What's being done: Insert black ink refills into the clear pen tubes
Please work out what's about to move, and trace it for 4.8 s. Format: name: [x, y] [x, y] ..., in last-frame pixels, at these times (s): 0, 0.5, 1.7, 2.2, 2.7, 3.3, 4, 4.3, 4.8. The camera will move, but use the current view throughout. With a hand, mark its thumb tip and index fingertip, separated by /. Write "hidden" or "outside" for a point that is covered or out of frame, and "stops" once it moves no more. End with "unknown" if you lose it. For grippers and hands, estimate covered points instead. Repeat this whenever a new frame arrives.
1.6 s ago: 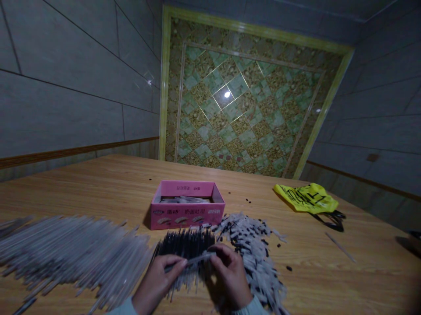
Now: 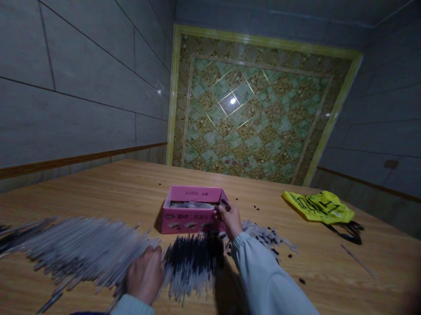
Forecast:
clear pen tube: hidden hidden [182, 252] [169, 245] [169, 246] [173, 247] [176, 244] [178, 245] [181, 249]
black ink refill: hidden hidden hidden [219, 244] [191, 251] hidden hidden hidden hidden
left hand: [159, 260]/[159, 258] [165, 245]/[165, 241] [185, 255]/[187, 245] [167, 240]/[167, 240] [167, 243]/[169, 241] [172, 244]/[172, 243] [174, 250]/[176, 244] [177, 251]/[179, 245] [184, 252]/[184, 248]
right hand: [219, 205]/[219, 201] [225, 258]/[222, 255] [228, 275]/[226, 274] [232, 257]/[228, 257] [228, 265]/[225, 266] [227, 265]/[224, 265] [241, 254]/[237, 250] [243, 260]/[238, 256] [237, 256]/[235, 251]

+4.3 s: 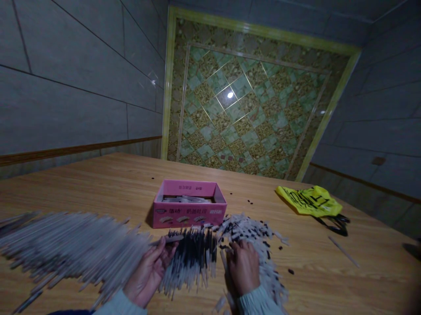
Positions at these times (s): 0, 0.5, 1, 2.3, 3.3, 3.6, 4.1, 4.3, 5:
clear pen tube: [168, 240] [171, 244] [176, 248] [178, 251] stops
left hand: [167, 245]/[169, 240] [174, 247]/[174, 243] [181, 247]/[179, 247] [183, 248]/[180, 249] stops

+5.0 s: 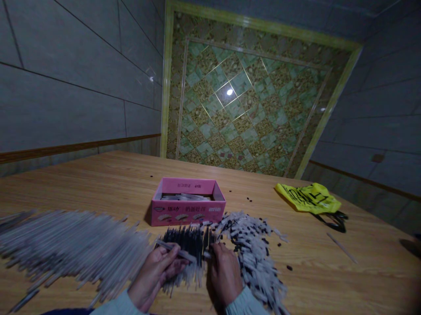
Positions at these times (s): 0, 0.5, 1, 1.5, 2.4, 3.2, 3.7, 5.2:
clear pen tube: [177, 251] [177, 251] [177, 250] [177, 250] [177, 250] [181, 257] [182, 258] [172, 244]
left hand: [182, 249]/[179, 249] [183, 248]/[178, 248] [182, 248]/[178, 248] [183, 248]/[179, 248] [181, 248]/[178, 248] [185, 250]/[182, 253] [186, 253]/[183, 253] [174, 245]/[174, 243]
right hand: [217, 261]/[209, 252] [212, 257]/[208, 261] [220, 253]/[214, 249] [222, 252]/[219, 250] [201, 262]/[201, 259] [199, 264]/[199, 264] [191, 268]/[188, 272] [188, 287]/[187, 280]

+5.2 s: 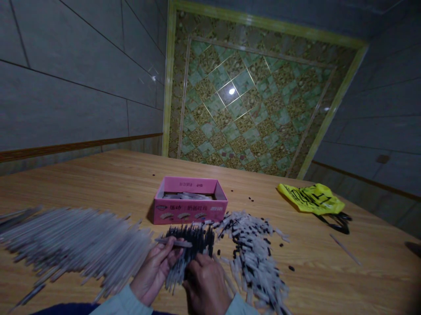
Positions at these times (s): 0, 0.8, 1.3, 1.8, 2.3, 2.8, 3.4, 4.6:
clear pen tube: [174, 242] [179, 248] [179, 249] [180, 250] [180, 250] [181, 251] [174, 257] [172, 258]
left hand: [176, 243]/[176, 241] [181, 244]/[180, 244] [183, 244]/[180, 246] [186, 249]/[182, 248] [185, 248]/[180, 247] [185, 247]/[181, 247] [179, 254]/[174, 253] [174, 256]/[170, 255]
right hand: [190, 285]/[189, 278] [198, 263]/[204, 257] [199, 264]/[203, 259] [203, 255]/[204, 268] [205, 253]/[203, 270] [201, 258]/[201, 265] [194, 265]/[191, 275] [189, 268]/[190, 273]

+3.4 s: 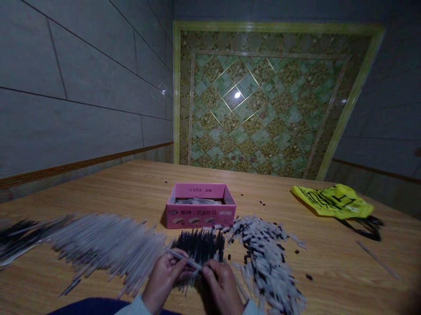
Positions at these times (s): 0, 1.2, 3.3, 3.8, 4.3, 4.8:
clear pen tube: hidden hidden hidden hidden [170, 253] [187, 262]
right hand: [204, 268]/[202, 278] [199, 270]/[200, 276] [242, 254]/[238, 257] [235, 272]/[238, 273] [237, 253]/[238, 253] [227, 262]/[222, 262]

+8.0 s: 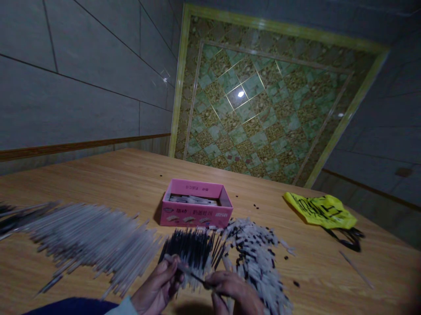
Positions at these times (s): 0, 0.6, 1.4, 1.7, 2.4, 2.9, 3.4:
clear pen tube: [180, 266] [178, 259] stops
left hand: [182, 265]/[176, 261] [179, 262]/[174, 257] [180, 263]/[174, 256] [181, 262]/[174, 257] [182, 255]/[175, 255] [183, 256]/[177, 257] [185, 257]/[178, 258]

